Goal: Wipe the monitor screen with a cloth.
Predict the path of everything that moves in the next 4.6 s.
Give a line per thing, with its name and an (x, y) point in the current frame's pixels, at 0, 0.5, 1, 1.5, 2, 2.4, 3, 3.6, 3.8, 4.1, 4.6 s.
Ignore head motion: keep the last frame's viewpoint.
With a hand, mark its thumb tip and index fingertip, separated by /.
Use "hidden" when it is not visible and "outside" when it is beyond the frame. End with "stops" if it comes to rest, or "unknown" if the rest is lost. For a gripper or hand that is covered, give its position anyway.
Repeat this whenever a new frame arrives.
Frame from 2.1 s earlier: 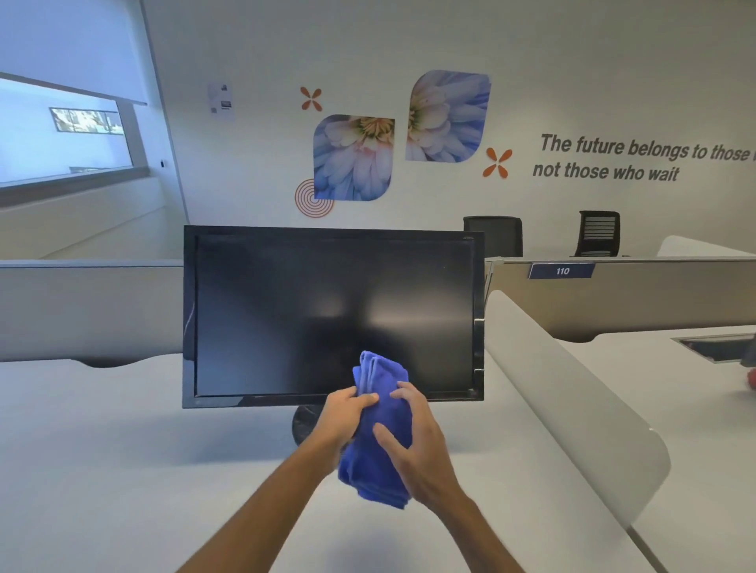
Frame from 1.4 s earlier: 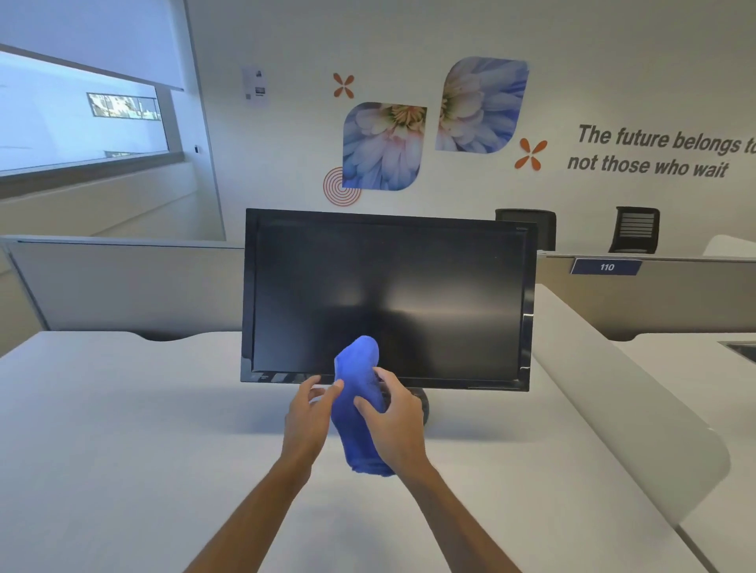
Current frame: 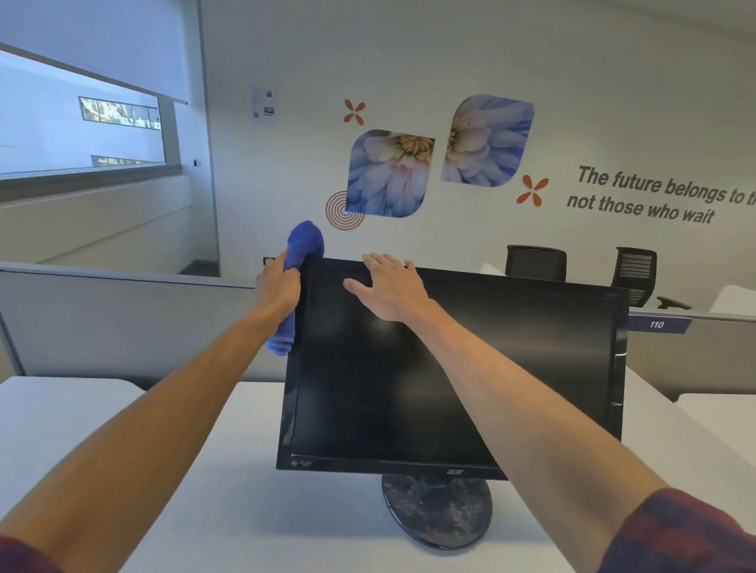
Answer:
blue folded cloth: (294, 284) (279, 346) (266, 461) (260, 513) (264, 572) outside outside outside (363, 481) (348, 462) (337, 521)
left hand: (286, 269)/(299, 263) (275, 332)/(285, 342) (259, 450)/(269, 466) (253, 496)/(263, 506) (254, 567)/(260, 564) (294, 571)/outside (330, 571)/outside (336, 562)/(329, 535) outside/(279, 559) outside/(271, 564) outside/(271, 558)
right hand: (346, 277)/(365, 254) (340, 279)/(361, 256) (336, 283)/(359, 259) (335, 284)/(359, 260) (346, 405)/(354, 376) outside/(329, 563) (364, 563)/(356, 563) (351, 513)/(353, 487) (343, 452)/(342, 424) (319, 466)/(310, 417) (297, 498)/(302, 449)

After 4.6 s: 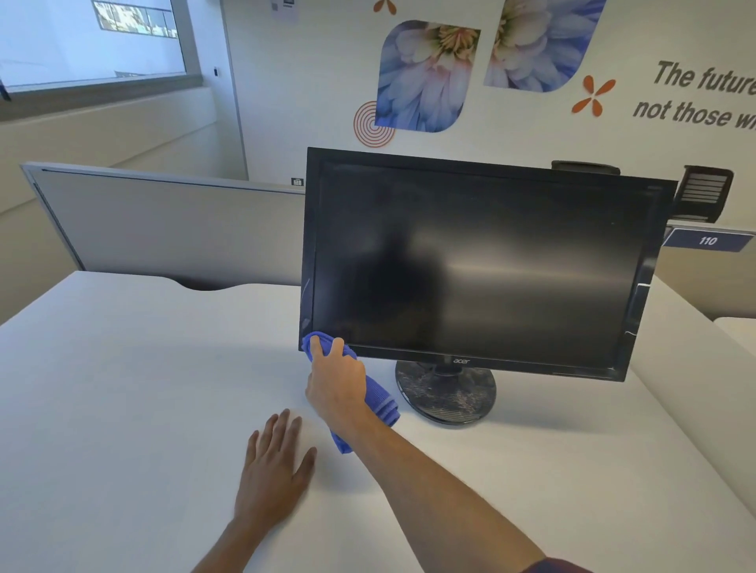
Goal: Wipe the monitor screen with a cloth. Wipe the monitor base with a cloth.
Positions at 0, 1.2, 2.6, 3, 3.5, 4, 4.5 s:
blue folded cloth: (351, 391) (529, 419) (620, 441) (545, 460) (512, 437) (452, 425) (486, 425)
left hand: (312, 448)/(296, 416) (403, 452)/(382, 417) (439, 449)/(419, 412) (404, 441)/(381, 409) (389, 437)/(375, 398) stops
right hand: (316, 371)/(320, 333) (495, 379)/(504, 358) (616, 393)/(607, 390) (545, 421)/(531, 414) (491, 416)/(491, 388) (442, 400)/(438, 376) (456, 400)/(462, 391)

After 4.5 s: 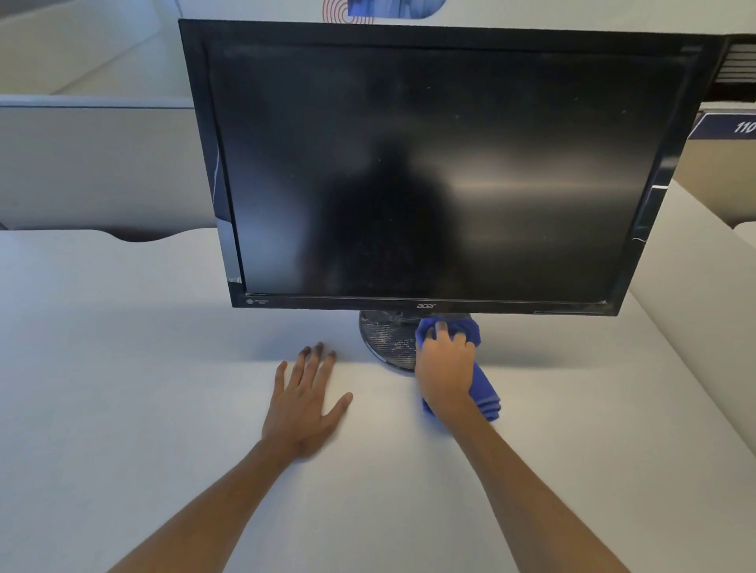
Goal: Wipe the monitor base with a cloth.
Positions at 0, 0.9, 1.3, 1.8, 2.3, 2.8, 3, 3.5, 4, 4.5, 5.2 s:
blue folded cloth: (457, 370) (442, 377) (445, 379) (407, 383) (453, 402) (413, 391) (404, 386) (440, 406) (434, 384) (395, 366) (387, 366)
right hand: (424, 345)/(432, 334) (407, 358)/(413, 343) (434, 353)/(431, 331) (368, 364)/(374, 350) (418, 377)/(430, 356) (371, 371)/(373, 368) (381, 360)/(384, 341) (398, 379)/(403, 368) (419, 343)/(431, 330) (364, 341)/(371, 318) (356, 337)/(357, 318)

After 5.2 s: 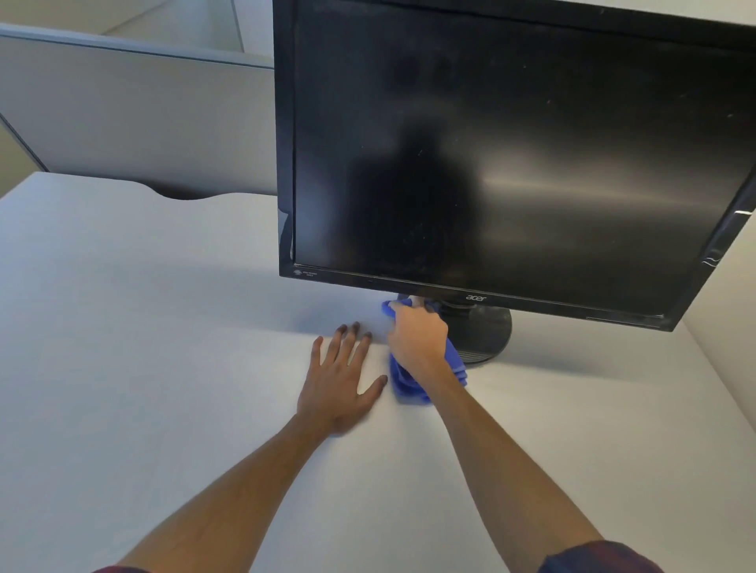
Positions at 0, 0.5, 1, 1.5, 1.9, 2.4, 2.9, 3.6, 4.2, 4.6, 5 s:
blue folded cloth: (425, 354) (437, 357) (481, 376) (459, 367) (425, 355) (441, 363) (459, 370) (432, 367) (472, 379) (466, 376) (437, 373)
right hand: (397, 321)/(398, 303) (405, 330)/(414, 310) (460, 342)/(469, 318) (450, 332)/(456, 317) (400, 324)/(406, 301) (417, 330)/(423, 306) (431, 337)/(438, 308) (405, 336)/(409, 310) (446, 349)/(455, 329) (457, 336)/(459, 320) (410, 342)/(417, 320)

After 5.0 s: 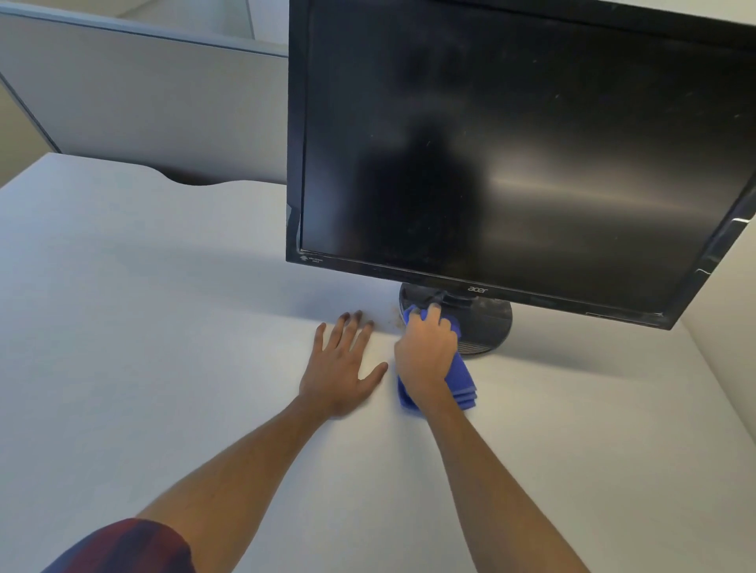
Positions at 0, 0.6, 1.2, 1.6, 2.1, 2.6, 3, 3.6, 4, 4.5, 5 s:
blue folded cloth: (436, 363) (455, 372) (495, 396) (432, 360) (476, 385) (503, 398) (450, 380) (457, 358) (495, 370) (448, 351) (462, 361)
right hand: (410, 331)/(419, 310) (430, 342)/(440, 328) (484, 361)/(485, 355) (408, 325)/(410, 307) (451, 354)/(457, 342) (491, 357)/(493, 352) (423, 344)/(424, 335) (428, 331)/(439, 315) (494, 327)/(504, 324) (420, 326)/(433, 303) (448, 328)/(462, 315)

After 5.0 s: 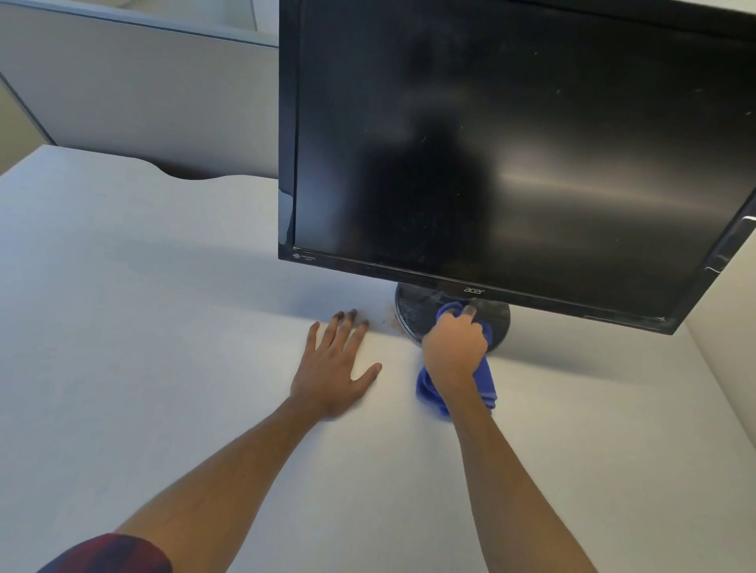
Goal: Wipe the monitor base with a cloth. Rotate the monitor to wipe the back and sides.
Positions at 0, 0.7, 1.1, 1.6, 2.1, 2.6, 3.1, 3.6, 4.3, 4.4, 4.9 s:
blue folded cloth: (457, 362) (448, 360) (451, 357) (426, 355) (527, 378) (541, 379) (431, 367) (521, 400) (630, 461) (628, 462) (647, 476)
left hand: (376, 361)/(364, 319) (376, 360)/(363, 318) (376, 360)/(363, 318) (377, 360)/(363, 318) (376, 361)/(364, 318) (376, 360)/(364, 318) (376, 360)/(364, 318) (372, 363)/(361, 321) (390, 373)/(374, 340) (407, 368)/(395, 333) (667, 213)/(688, 153)
right hand: (443, 329)/(459, 315) (424, 328)/(438, 310) (439, 323)/(448, 314) (402, 319)/(409, 293) (502, 344)/(507, 321) (515, 349)/(523, 325) (407, 340)/(406, 312) (510, 353)/(518, 339) (584, 441)/(612, 399) (590, 435)/(614, 396) outside

